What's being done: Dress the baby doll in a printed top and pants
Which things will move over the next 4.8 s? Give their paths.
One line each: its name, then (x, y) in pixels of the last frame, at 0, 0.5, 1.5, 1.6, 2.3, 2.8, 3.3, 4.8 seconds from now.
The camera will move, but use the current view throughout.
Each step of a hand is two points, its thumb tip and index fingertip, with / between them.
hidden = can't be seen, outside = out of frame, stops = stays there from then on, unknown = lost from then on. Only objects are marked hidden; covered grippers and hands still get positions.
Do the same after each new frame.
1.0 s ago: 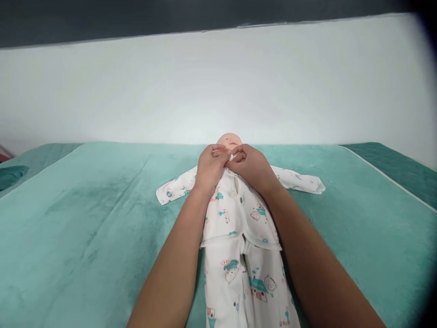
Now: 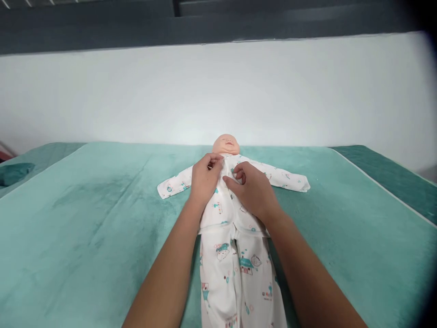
left hand: (221, 162)/(224, 160) (227, 168)/(227, 173) (231, 173)/(230, 174) (229, 174)/(229, 173) (225, 173)/(227, 179) (227, 174)/(227, 177) (227, 175)/(229, 174) (227, 170)/(226, 181)
right hand: (227, 179)/(235, 177) (232, 174)/(232, 179) stops

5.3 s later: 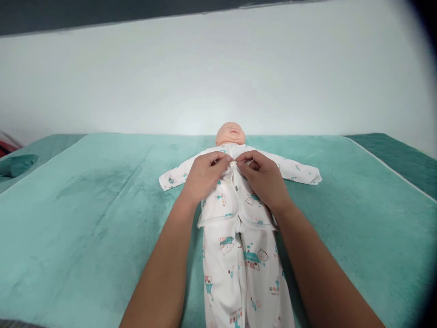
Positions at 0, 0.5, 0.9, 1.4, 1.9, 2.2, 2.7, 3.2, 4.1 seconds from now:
left hand: (231, 157)/(231, 169) (233, 158)/(233, 167) (232, 161)/(234, 161) (233, 167)/(231, 173) (235, 187)/(231, 188) (237, 186)/(232, 188) (242, 188)/(237, 190) (241, 186)/(236, 185) (242, 190)/(232, 182)
right hand: (241, 164)/(237, 163) (239, 165)/(236, 163) (236, 168)/(235, 163) (237, 174)/(245, 181) (240, 193)/(244, 192) (247, 196)/(259, 206) (241, 185)/(248, 202) (239, 188)/(242, 189) (238, 195)/(242, 190)

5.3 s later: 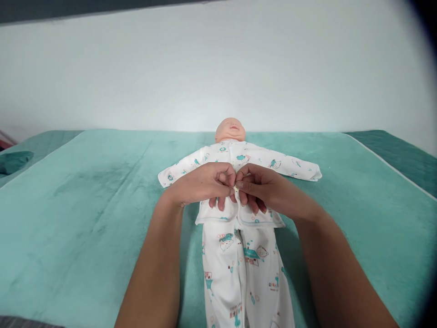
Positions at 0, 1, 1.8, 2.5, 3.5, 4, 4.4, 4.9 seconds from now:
white printed baby top: (236, 173) (238, 196) (235, 180) (238, 184) stops
white printed baby pants: (244, 273) (244, 273) (244, 273) (244, 273) (243, 292) (241, 271) (243, 271) (241, 267)
left hand: (231, 195)/(232, 189) (201, 226)/(204, 225) (164, 177)/(160, 161) (156, 174)/(160, 165) (159, 192)/(155, 178) (160, 192)/(157, 179) (162, 192)/(159, 181) (162, 192)/(160, 182)
right hand: (238, 182)/(240, 187) (273, 209)/(272, 213) (307, 170)/(314, 166) (316, 183)/(319, 174) outside outside outside outside

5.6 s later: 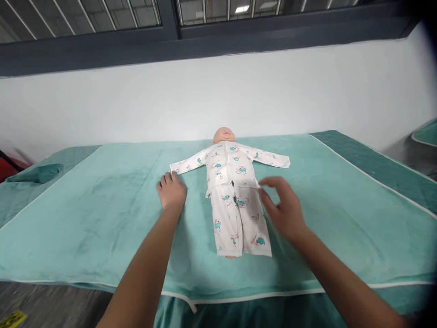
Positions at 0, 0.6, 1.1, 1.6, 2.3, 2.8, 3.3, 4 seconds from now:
left hand: (178, 183)/(174, 172) (181, 185)/(182, 171) (203, 204)/(214, 199) (200, 193)/(206, 191) (205, 166)/(208, 169) (208, 158)/(210, 158) (195, 168)/(190, 163) (190, 174)/(179, 168)
right hand: (262, 190)/(260, 183) (258, 173)/(254, 166) (252, 177)/(246, 170) (255, 196)/(251, 185) (255, 163)/(253, 164) (249, 157)/(241, 152) (280, 152)/(274, 147) (266, 159)/(266, 153)

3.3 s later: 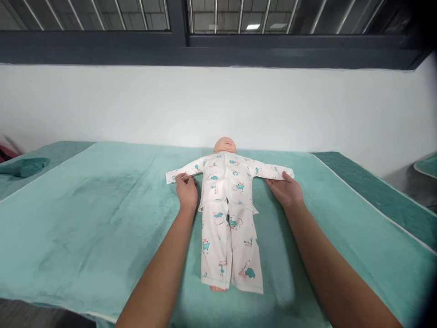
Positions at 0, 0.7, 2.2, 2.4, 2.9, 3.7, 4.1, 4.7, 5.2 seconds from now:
white printed baby top: (227, 179) (227, 180) (227, 192) (227, 192) (227, 192) (227, 192) (226, 178) stops
cream patterned baby garment: hidden hidden hidden outside (210, 253) (309, 217) (311, 214) stops
left hand: (190, 179)/(186, 173) (183, 186)/(173, 177) unknown
right hand: (281, 172)/(275, 166) (266, 178)/(267, 170) (272, 295)/(272, 261) outside/(201, 286) (213, 275)/(228, 211) (306, 192)/(312, 173) (233, 155)/(228, 149) (234, 157)/(228, 156) (231, 157)/(226, 151)

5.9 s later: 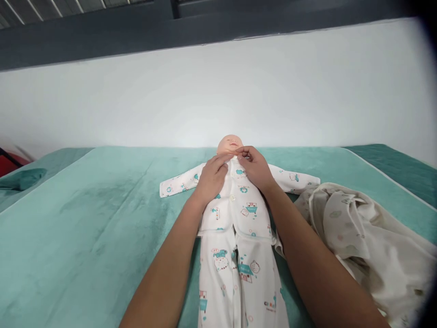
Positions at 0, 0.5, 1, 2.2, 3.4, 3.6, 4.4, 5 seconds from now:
left hand: (225, 165)/(237, 156) (225, 165)/(237, 158) (226, 165)/(237, 157) (227, 166)/(235, 161) (232, 177)/(234, 176) (234, 177)/(234, 177) (233, 201)/(235, 198) (234, 200)/(230, 200)
right hand: (239, 156)/(237, 152) (239, 157)/(238, 153) (239, 158)/(237, 155) (244, 158)/(242, 152) (231, 167)/(235, 173) (232, 166)/(236, 172) (238, 193)/(235, 194) (229, 190)/(236, 190)

